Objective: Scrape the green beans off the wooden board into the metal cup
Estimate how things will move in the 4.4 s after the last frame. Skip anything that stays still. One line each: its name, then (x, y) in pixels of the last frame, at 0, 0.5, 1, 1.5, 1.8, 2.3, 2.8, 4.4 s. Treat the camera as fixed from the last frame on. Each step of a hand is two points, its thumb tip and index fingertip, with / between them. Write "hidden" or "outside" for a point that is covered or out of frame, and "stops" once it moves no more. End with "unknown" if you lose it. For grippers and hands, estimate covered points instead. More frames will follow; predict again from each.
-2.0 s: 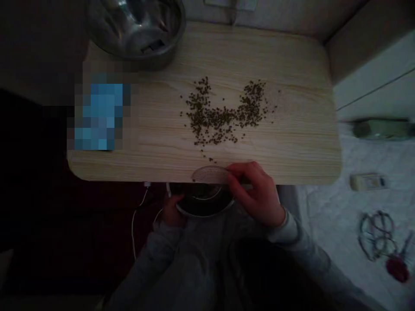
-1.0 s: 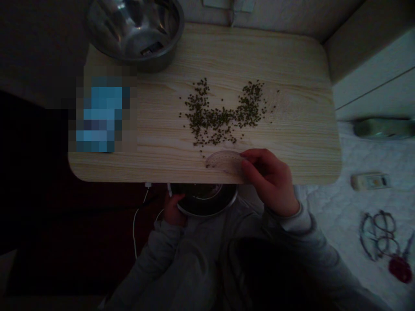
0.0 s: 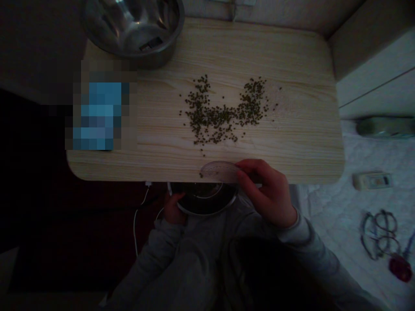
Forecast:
clear plastic protractor: (220, 171) (222, 175) (221, 170) (216, 175) (227, 175) (237, 170) (215, 182) (257, 153)
right hand: (240, 179)/(235, 168) (243, 183)/(238, 171) (241, 176)/(238, 165) (237, 180)/(231, 171) (249, 178)/(244, 170) (257, 174)/(252, 165) (236, 186)/(231, 178) (274, 162)/(274, 153)

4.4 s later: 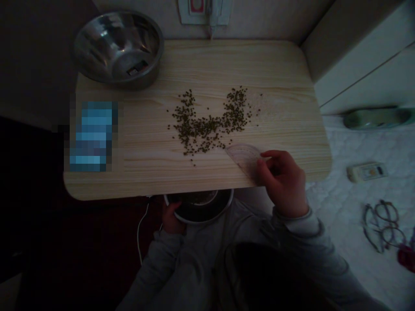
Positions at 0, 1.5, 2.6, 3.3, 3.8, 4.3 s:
clear plastic protractor: (245, 158) (235, 142) (250, 171) (252, 134) (250, 134) (210, 148)
round metal cup: (200, 206) (200, 206) (222, 206) (217, 204) (217, 203) (210, 205)
left hand: (185, 206)/(182, 203) (185, 207)/(183, 204) (199, 195)/(198, 193) (195, 194)/(195, 192) (195, 195)/(194, 195) (190, 198)/(189, 195)
right hand: (261, 165)/(261, 157) (255, 151)/(250, 138) (273, 177)/(266, 167) (272, 137)/(265, 127) (272, 137)/(265, 127) (231, 151)/(218, 139)

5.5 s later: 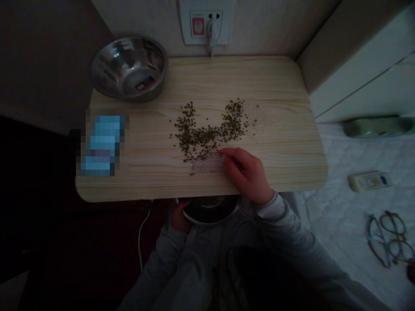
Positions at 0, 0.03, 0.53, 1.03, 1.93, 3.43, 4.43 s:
clear plastic protractor: (208, 162) (208, 162) (208, 165) (205, 168) (206, 172) stops
right hand: (228, 162)/(217, 153) (228, 162)/(217, 153) (227, 164)/(215, 155) (224, 166)/(213, 157) (224, 169)/(212, 162) (225, 169)/(216, 164) (225, 169)/(216, 163)

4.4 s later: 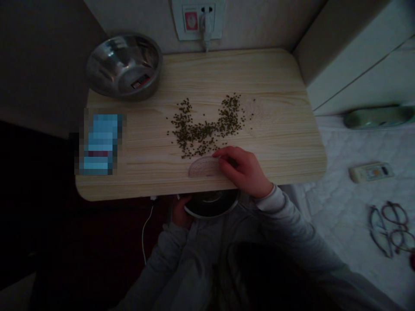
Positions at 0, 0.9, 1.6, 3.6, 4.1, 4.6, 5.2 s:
clear plastic protractor: (204, 167) (205, 167) (205, 167) (206, 166) (206, 166) (206, 165) (217, 144)
right hand: (223, 163)/(213, 158) (222, 163)/(213, 158) (222, 163)/(213, 157) (222, 163)/(214, 156) (223, 163)/(214, 156) (224, 162)/(214, 157) (237, 149)/(231, 139)

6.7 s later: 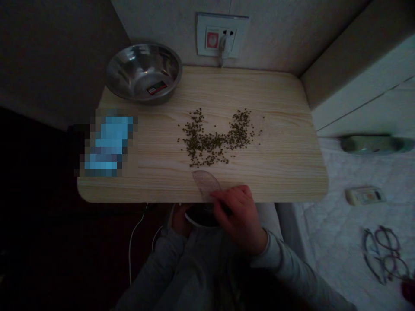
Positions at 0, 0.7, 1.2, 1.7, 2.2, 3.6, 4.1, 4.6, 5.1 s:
clear plastic protractor: (207, 184) (271, 155) (252, 153) (248, 156) (244, 163) (246, 190) (254, 153) (249, 157) (242, 160)
round metal cup: (202, 215) (212, 214) (214, 215) (214, 215) (214, 216) (219, 219) stops
right hand: (216, 204)/(210, 198) (283, 170)/(278, 164) (271, 162)/(267, 148) (268, 164)/(263, 151) (265, 169)/(257, 156) (267, 195)/(260, 184) (276, 160)/(272, 148) (269, 163)/(264, 151) (262, 168)/(256, 154)

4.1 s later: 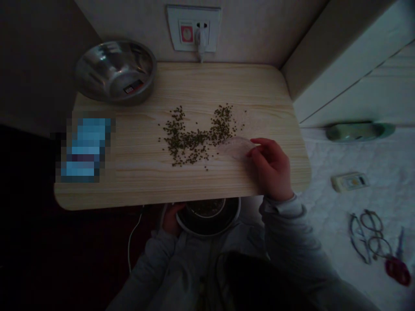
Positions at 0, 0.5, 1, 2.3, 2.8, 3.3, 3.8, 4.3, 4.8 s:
clear plastic protractor: (236, 148) (230, 152) (223, 156) (219, 168) (225, 166) (250, 175) (232, 172) (229, 170) (230, 169)
right hand: (256, 154)/(253, 142) (250, 157)/(245, 146) (243, 162)/(237, 149) (239, 170)/(232, 161) (245, 166)/(238, 159) (271, 181)/(268, 169) (254, 180)/(251, 168) (250, 173)/(244, 164) (251, 172)/(245, 162)

